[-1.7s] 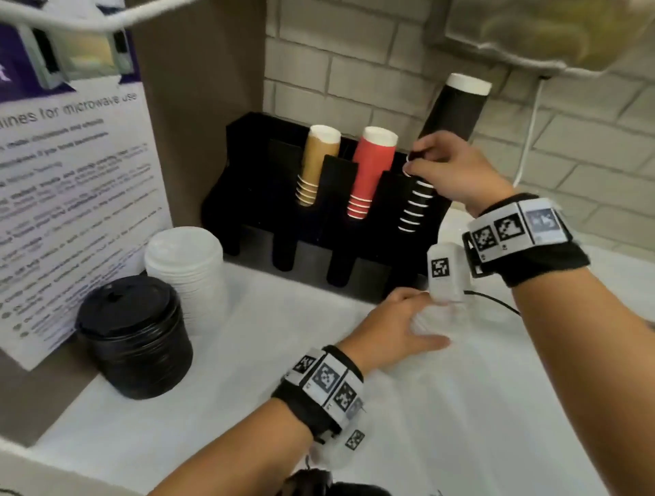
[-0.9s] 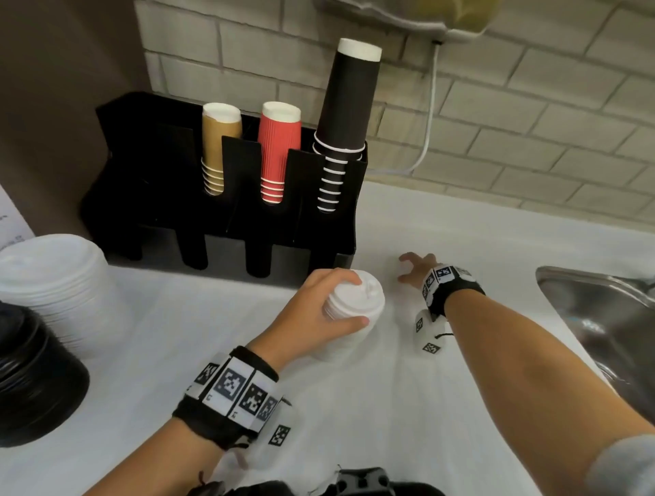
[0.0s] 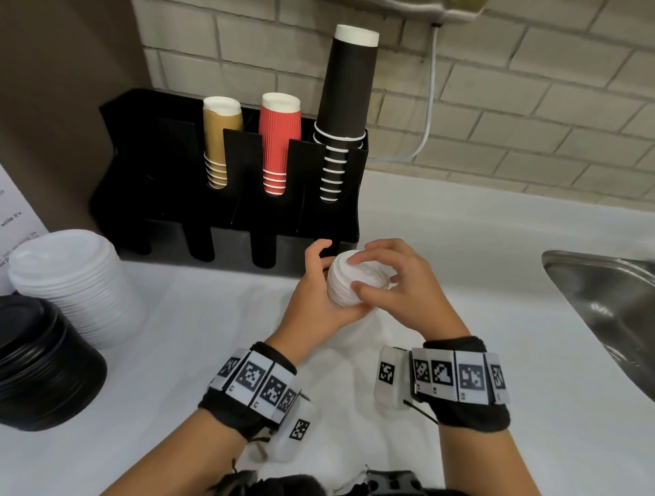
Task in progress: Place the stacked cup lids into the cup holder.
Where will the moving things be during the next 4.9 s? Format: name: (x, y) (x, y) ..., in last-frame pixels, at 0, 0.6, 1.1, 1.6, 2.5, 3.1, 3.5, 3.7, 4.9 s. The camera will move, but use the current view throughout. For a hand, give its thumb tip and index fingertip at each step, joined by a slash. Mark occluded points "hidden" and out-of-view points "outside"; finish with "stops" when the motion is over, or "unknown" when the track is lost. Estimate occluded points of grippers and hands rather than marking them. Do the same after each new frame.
tall stack of small white lids: (354, 278) (356, 278) (340, 281) (196, 249) stops
bunch of small white lids: hidden hidden hidden (332, 221) (155, 257) (163, 178) (184, 236) (184, 243) (168, 238)
left hand: (375, 305)/(331, 242) (358, 316)/(330, 266) (319, 288)/(285, 247) (243, 252)/(234, 234) (161, 222)/(221, 232) (174, 240)/(192, 242) (173, 262)/(187, 261) (169, 263)/(181, 263) (193, 259)/(208, 258)
right hand: (354, 287)/(349, 263) (349, 281)/(360, 256) (338, 273)/(350, 228) (327, 243)/(344, 199) (181, 296)/(170, 232) (187, 213)/(194, 159) (206, 248)/(206, 221) (204, 252)/(208, 237) (325, 264)/(352, 238)

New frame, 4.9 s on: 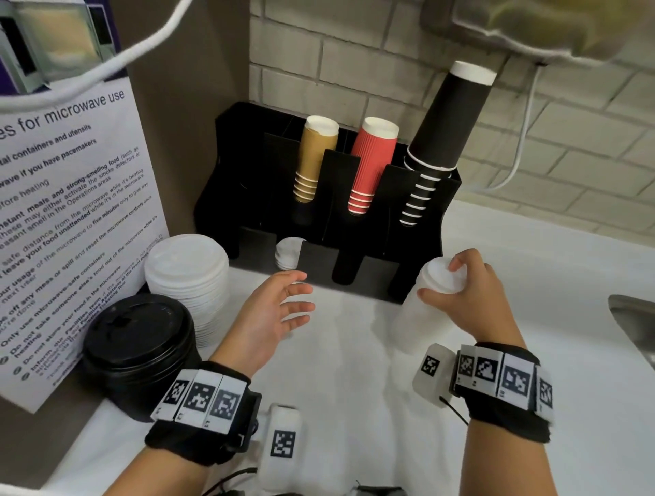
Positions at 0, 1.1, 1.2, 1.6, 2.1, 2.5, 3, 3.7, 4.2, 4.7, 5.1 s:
bunch of small white lids: (444, 275) (313, 295) (313, 293) (313, 296) (313, 295) (313, 298) (311, 291) (282, 224) (279, 240) (282, 294) (280, 290)
left hand: (296, 274)/(308, 274) (295, 253)/(323, 258) (298, 255)/(321, 260) (296, 261)/(322, 261) (299, 260)/(322, 257) (298, 262)/(321, 262) (293, 258)/(319, 261) (274, 269)/(292, 274) (265, 248)/(277, 242) (290, 269)/(284, 263) (287, 266)/(282, 258)
right hand: (418, 291)/(449, 269) (306, 322)/(312, 266) (303, 321)/(314, 265) (303, 322)/(313, 263) (308, 322)/(312, 263) (299, 327)/(308, 266) (295, 326)/(298, 262) (290, 246)/(282, 208) (275, 279)/(265, 230) (293, 221)/(287, 195) (301, 225)/(284, 205)

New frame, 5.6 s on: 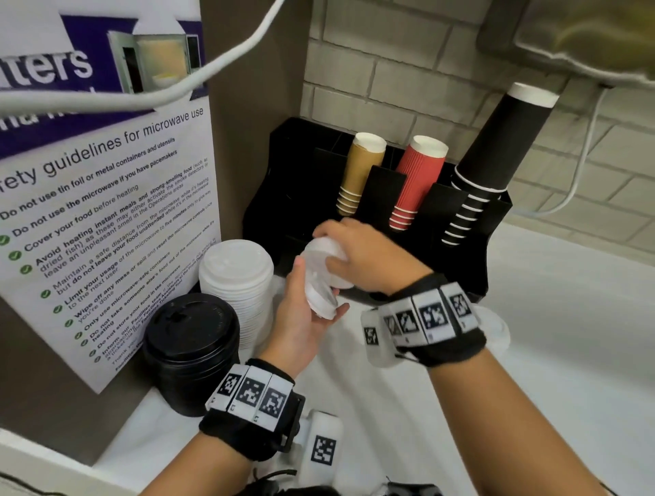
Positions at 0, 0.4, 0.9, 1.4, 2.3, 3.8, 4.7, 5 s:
bunch of small white lids: (322, 278) (325, 287) (333, 283) (334, 217) (332, 254) stops
bunch of small white lids: hidden hidden hidden hidden hidden (362, 314) (344, 290) (347, 211)
left hand: (303, 257)/(324, 259) (307, 255)/(323, 253) (312, 254)/(346, 258) (301, 266)/(317, 263) (301, 272)/(322, 275) (349, 275)/(367, 271) (320, 264)/(350, 263) (305, 267)/(327, 271)
right hand: (324, 261)/(311, 234) (322, 308)/(316, 257) (326, 315)/(316, 259) (333, 244)/(332, 197) (337, 244)/(349, 209) (355, 330)/(355, 273) (333, 320)/(335, 263) (339, 234)/(350, 191)

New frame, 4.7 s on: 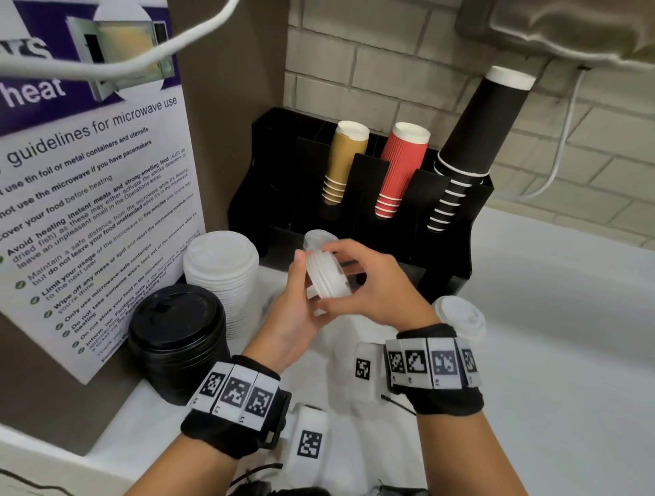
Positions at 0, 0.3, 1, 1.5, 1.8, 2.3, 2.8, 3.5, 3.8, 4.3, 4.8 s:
bunch of small white lids: (327, 276) (331, 200) (311, 238) (323, 233) (323, 233) (323, 233) (323, 233) (323, 233) (323, 233) hidden hidden
bunch of small white lids: hidden hidden hidden hidden (452, 308) (457, 308) (363, 297) (353, 287) (351, 203) (314, 219) (310, 227)
left hand: (302, 252)/(334, 250) (290, 256)/(312, 259) (287, 257)/(314, 265) (294, 253)/(319, 263) (312, 259)/(337, 268) (319, 265)/(340, 274) (352, 281)/(360, 259) (343, 274)/(348, 258) (311, 258)/(323, 257) (302, 264)/(317, 265) (302, 267)/(317, 269)
right hand: (317, 306)/(319, 250) (324, 222)/(333, 180) (316, 262)/(313, 216) (411, 244)/(427, 230) (427, 318)/(461, 289) (434, 318)/(470, 289) (347, 312)/(355, 263) (342, 311)/(349, 261) (339, 227)/(350, 181) (320, 239)/(312, 202) (319, 249)/(317, 215)

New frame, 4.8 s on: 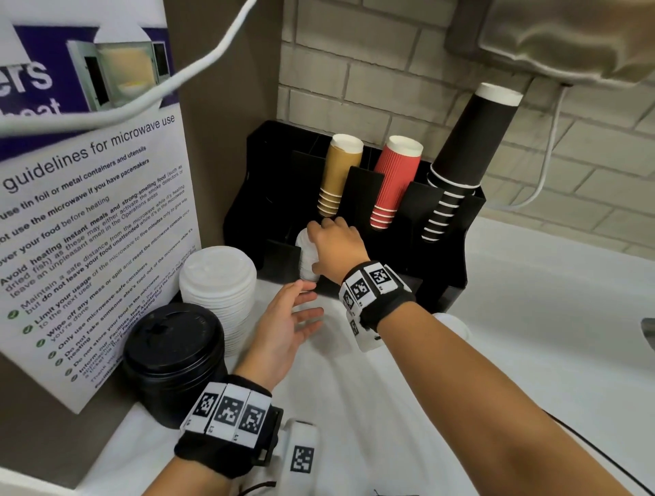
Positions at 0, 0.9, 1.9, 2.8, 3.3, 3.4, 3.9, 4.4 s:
bunch of small white lids: (307, 240) (321, 241) (321, 241) (321, 241) hidden hidden hidden hidden
bunch of small white lids: hidden (446, 329) (367, 311) (313, 216) (309, 232) (311, 231) (323, 235) (323, 235)
left hand: (300, 281)/(315, 283) (315, 287)/(330, 290) (354, 305)/(355, 272) (304, 276)/(321, 274) (301, 277)/(321, 277) (302, 278)/(321, 278) (299, 282)/(321, 282) (317, 289)/(335, 288)
right hand: (315, 261)/(313, 227) (422, 344)/(450, 320) (352, 330)/(352, 280) (313, 235)/(303, 201) (320, 253)/(316, 217) (319, 251)/(319, 218) (443, 281)/(459, 281) (421, 351)/(452, 329)

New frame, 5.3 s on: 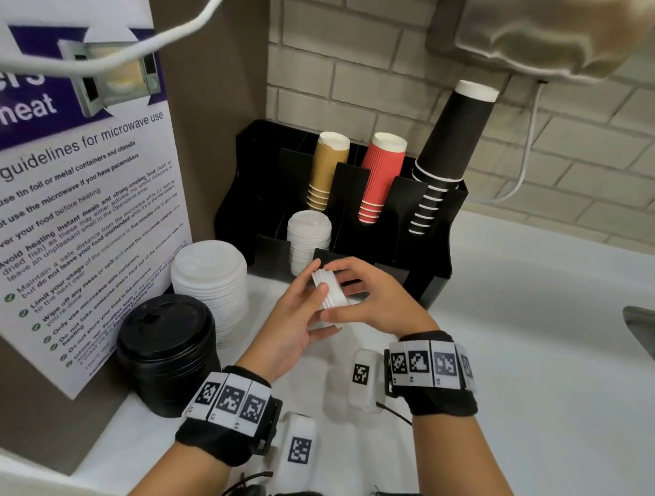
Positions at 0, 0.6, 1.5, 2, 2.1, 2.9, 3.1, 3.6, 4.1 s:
bunch of small white lids: (330, 289) (300, 211) (308, 215) (308, 215) (308, 215) (308, 215) (308, 215) (308, 215) hidden
bunch of small white lids: hidden hidden hidden (417, 325) (420, 322) (338, 284) (334, 262) (306, 208) (308, 211)
left hand: (325, 287)/(324, 258) (297, 277)/(320, 276) (288, 271)/(312, 275) (301, 269)/(324, 274) (305, 269)/(327, 273) (333, 287)/(335, 264) (319, 277)/(320, 256) (300, 271)/(319, 270) (297, 271)/(317, 270)
right hand: (319, 316)/(323, 270) (305, 227)/(293, 202) (419, 311)/(449, 307) (409, 350)/(417, 316) (410, 343)/(418, 312) (329, 314)/(331, 264) (323, 290)/(329, 242) (301, 221)/(302, 196) (327, 215)/(340, 196)

